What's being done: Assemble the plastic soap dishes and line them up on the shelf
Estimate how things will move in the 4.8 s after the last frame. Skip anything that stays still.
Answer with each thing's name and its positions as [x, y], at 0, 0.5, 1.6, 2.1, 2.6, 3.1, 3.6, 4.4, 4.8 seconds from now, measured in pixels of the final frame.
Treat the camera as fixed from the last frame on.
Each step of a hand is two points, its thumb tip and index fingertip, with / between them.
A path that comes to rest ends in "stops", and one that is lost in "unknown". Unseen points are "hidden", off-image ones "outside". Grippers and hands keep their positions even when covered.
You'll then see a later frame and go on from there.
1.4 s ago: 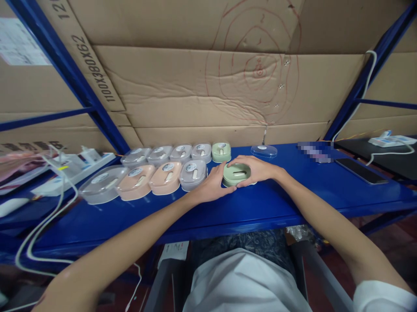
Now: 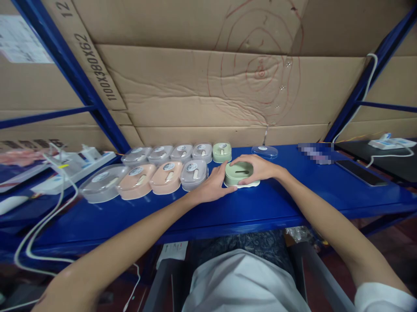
clear soap dish lid: [265, 152] [265, 152] [265, 152] [265, 152] [265, 152] [262, 151] [262, 153] [244, 158] [238, 168]
right hand: [239, 185]/[229, 166] [239, 187]/[228, 167] [239, 188]/[229, 169] [238, 189]/[229, 170] [238, 186]/[229, 168] [258, 155]/[262, 145] [255, 160]/[259, 147] [239, 170]/[232, 153] [235, 182]/[227, 162]

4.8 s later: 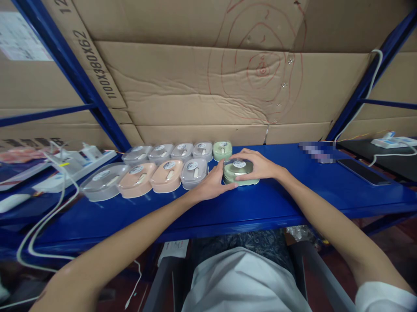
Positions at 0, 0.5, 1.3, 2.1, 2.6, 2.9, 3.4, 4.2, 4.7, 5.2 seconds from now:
green soap dish tray: [240, 175] [239, 175] [239, 175] [239, 175] [242, 175] [243, 176] [243, 176] [235, 177] [225, 174] [227, 170]
clear soap dish lid: [238, 166] [238, 168] [238, 169] [239, 169] [241, 169] [242, 169] [242, 169] [233, 170] [224, 168] [226, 165]
green soap dish tray: [223, 153] [223, 153] [223, 153] [223, 153] [223, 153] [223, 153] [223, 153] [223, 153] [223, 153] [232, 152]
clear soap dish lid: [223, 146] [223, 146] [223, 146] [223, 146] [223, 146] [223, 146] [223, 146] [223, 146] [223, 146] [231, 146]
left hand: [239, 185]/[230, 157] [239, 185]/[234, 161] [237, 185]/[234, 163] [238, 186]/[232, 160] [238, 185]/[235, 159] [238, 185]/[240, 160] [240, 187]/[236, 160] [233, 178]/[234, 166] [232, 180]/[233, 162] [232, 179]/[235, 170]
right hand: [236, 181]/[228, 161] [235, 183]/[227, 163] [234, 184]/[228, 164] [235, 183]/[228, 164] [245, 148]/[237, 161] [245, 148]/[237, 161] [242, 152]/[237, 162] [236, 165]/[237, 167] [234, 164]/[232, 160] [232, 160]/[231, 149]

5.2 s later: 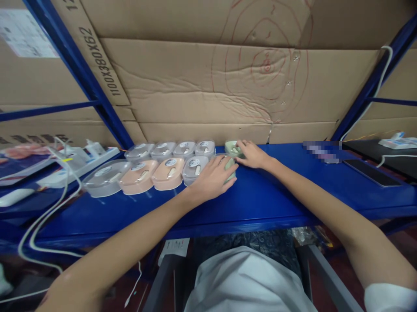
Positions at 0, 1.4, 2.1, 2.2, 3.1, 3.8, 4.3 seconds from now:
green soap dish tray: [235, 151] [259, 158] [276, 170] [283, 170] [281, 172] [272, 171] [271, 169]
clear soap dish lid: [234, 145] [259, 153] [276, 164] [283, 164] [282, 166] [273, 164] [274, 152]
left hand: [235, 177]/[238, 169] [235, 177]/[238, 166] [275, 184]/[273, 156] [281, 182]/[276, 156] [274, 181]/[269, 156] [270, 179]/[260, 154] [270, 180]/[256, 150]
right hand: [234, 158]/[234, 147] [260, 166]/[254, 148] [272, 177]/[264, 156] [276, 178]/[269, 157] [280, 181]/[276, 159] [272, 177]/[267, 156] [279, 162]/[273, 150]

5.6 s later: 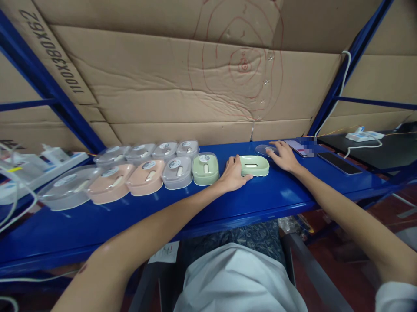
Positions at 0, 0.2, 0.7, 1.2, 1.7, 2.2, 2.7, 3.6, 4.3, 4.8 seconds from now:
green soap dish tray: [254, 166] [254, 166] [254, 165] [254, 164] [253, 161] [263, 146] [267, 143] [265, 144] [258, 151] [254, 160]
right hand: [265, 150]/[266, 144] [260, 155]/[255, 147] [252, 176]/[247, 159] [252, 176]/[250, 160] [254, 169]/[252, 157] [271, 141]/[260, 145] [281, 135]/[264, 140] [279, 134]/[262, 141] [265, 146]/[259, 154] [255, 160]/[252, 157]

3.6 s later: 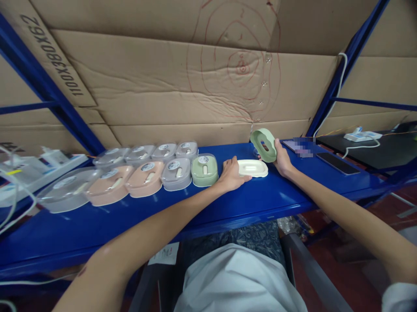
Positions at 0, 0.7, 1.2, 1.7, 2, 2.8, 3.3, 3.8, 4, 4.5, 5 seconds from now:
green soap dish tray: [263, 145] [257, 151] [253, 161] [253, 164] stops
clear soap dish lid: [267, 151] [267, 151] [267, 151] [267, 151] [267, 151] [267, 151] [267, 151] [265, 151] [265, 151] [264, 149] [255, 159]
right hand: [277, 135]/[261, 142] [263, 146]/[257, 155] [254, 161]/[251, 158] [252, 170]/[249, 161] [252, 171]/[249, 161] [252, 173]/[249, 166] [251, 174]/[248, 166] [263, 150]/[259, 149] [264, 153]/[263, 151] [262, 154]/[264, 148] [253, 167]/[250, 154]

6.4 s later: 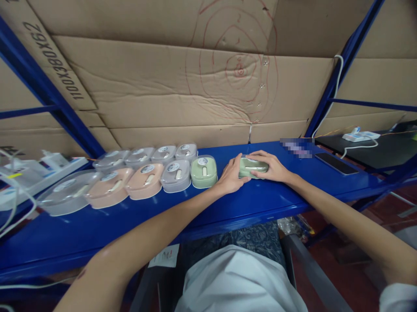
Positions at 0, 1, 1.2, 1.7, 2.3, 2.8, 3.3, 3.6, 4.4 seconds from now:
left hand: [250, 179]/[242, 153] [248, 177]/[241, 154] [248, 177]/[241, 154] [248, 177]/[240, 153] [248, 172]/[241, 154] [246, 171]/[242, 155] [245, 176]/[246, 157] stops

